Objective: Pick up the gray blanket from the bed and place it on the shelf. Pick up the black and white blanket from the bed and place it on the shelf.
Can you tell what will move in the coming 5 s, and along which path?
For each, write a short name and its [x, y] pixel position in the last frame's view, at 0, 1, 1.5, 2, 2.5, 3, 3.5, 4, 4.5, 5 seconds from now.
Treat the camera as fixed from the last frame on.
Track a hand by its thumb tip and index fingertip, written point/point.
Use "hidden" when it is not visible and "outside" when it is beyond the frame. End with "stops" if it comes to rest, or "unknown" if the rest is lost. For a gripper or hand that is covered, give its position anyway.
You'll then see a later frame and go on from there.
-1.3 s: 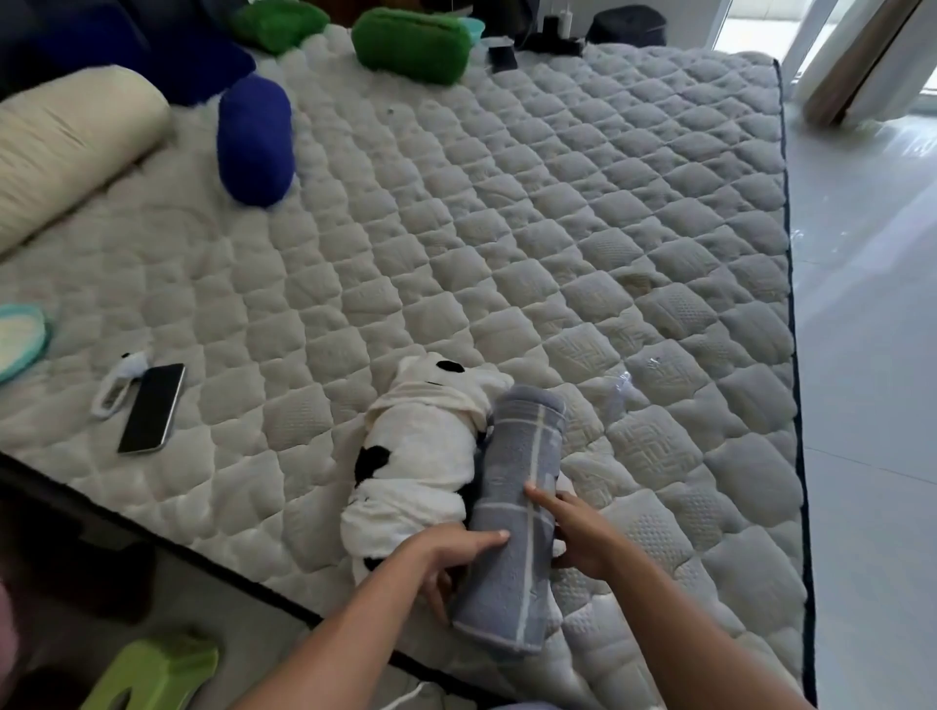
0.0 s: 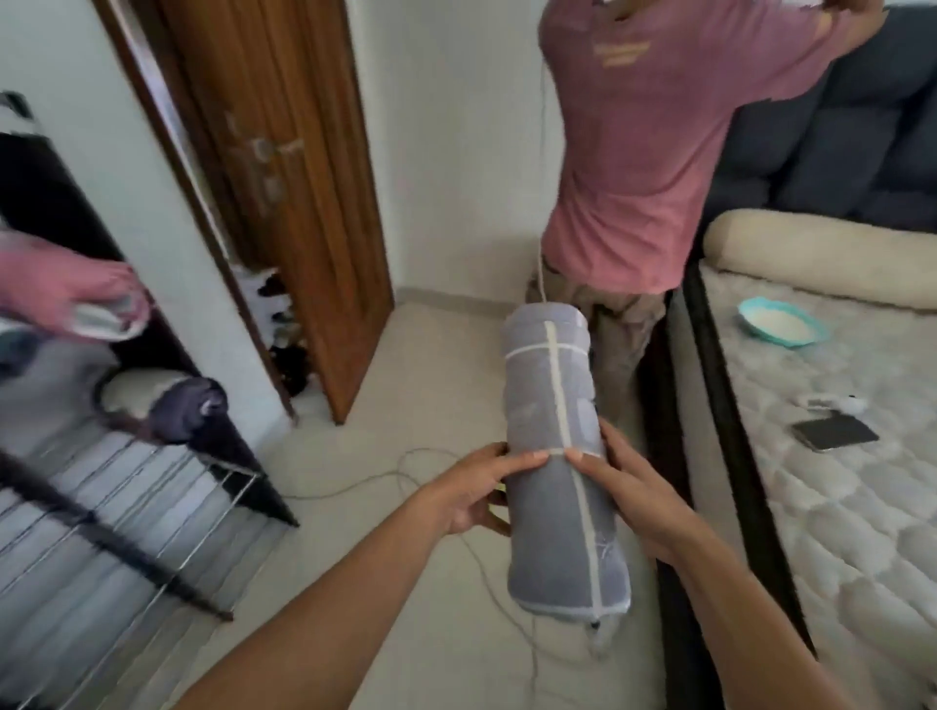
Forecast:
rolled gray plaid blanket: [561, 461] [134, 441] [121, 454] [107, 446] [101, 461] stops
left hand: [549, 454]/[541, 451] [130, 439]/[133, 452] [98, 448]/[64, 462] [98, 457]/[66, 458] [175, 425]/[177, 417] [477, 444]/[470, 444] [895, 706]/[876, 699] outside outside outside
right hand: [562, 448]/[570, 410] [139, 436]/[147, 419] [147, 444]/[149, 443] [140, 453]/[138, 449] [231, 467]/[236, 461] [562, 574]/[559, 579] outside outside outside outside

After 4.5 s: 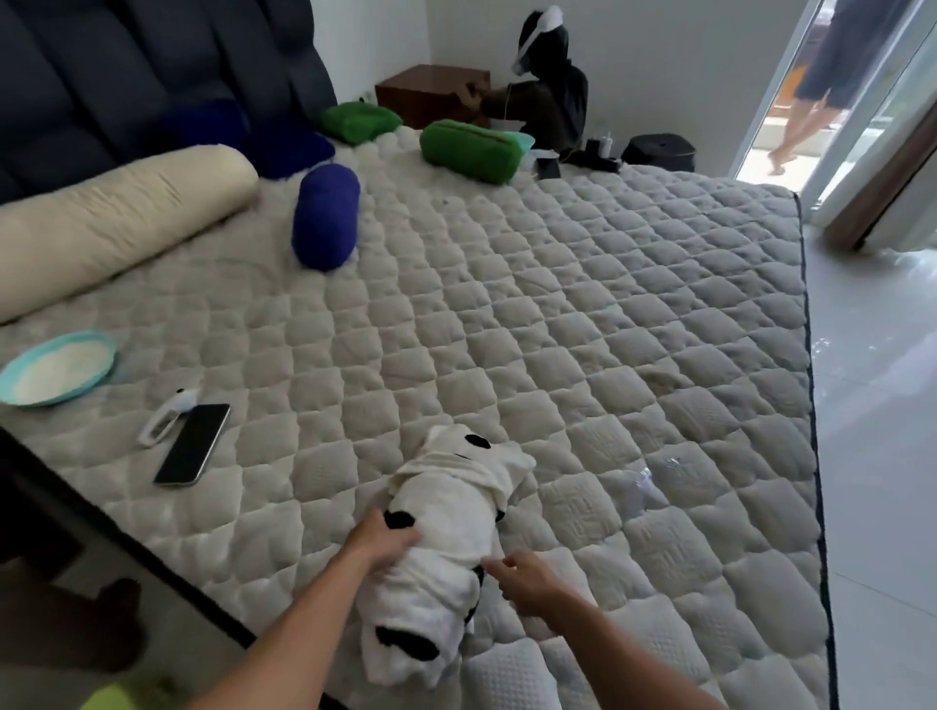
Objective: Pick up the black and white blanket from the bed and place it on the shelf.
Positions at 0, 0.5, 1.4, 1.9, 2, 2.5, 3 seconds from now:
rolled black and white blanket: [439, 545] [456, 560] outside hidden hidden hidden hidden
left hand: [425, 528]/[393, 518] [448, 548]/[432, 559] unknown
right hand: [482, 554]/[495, 584] [477, 547]/[481, 555] outside unknown

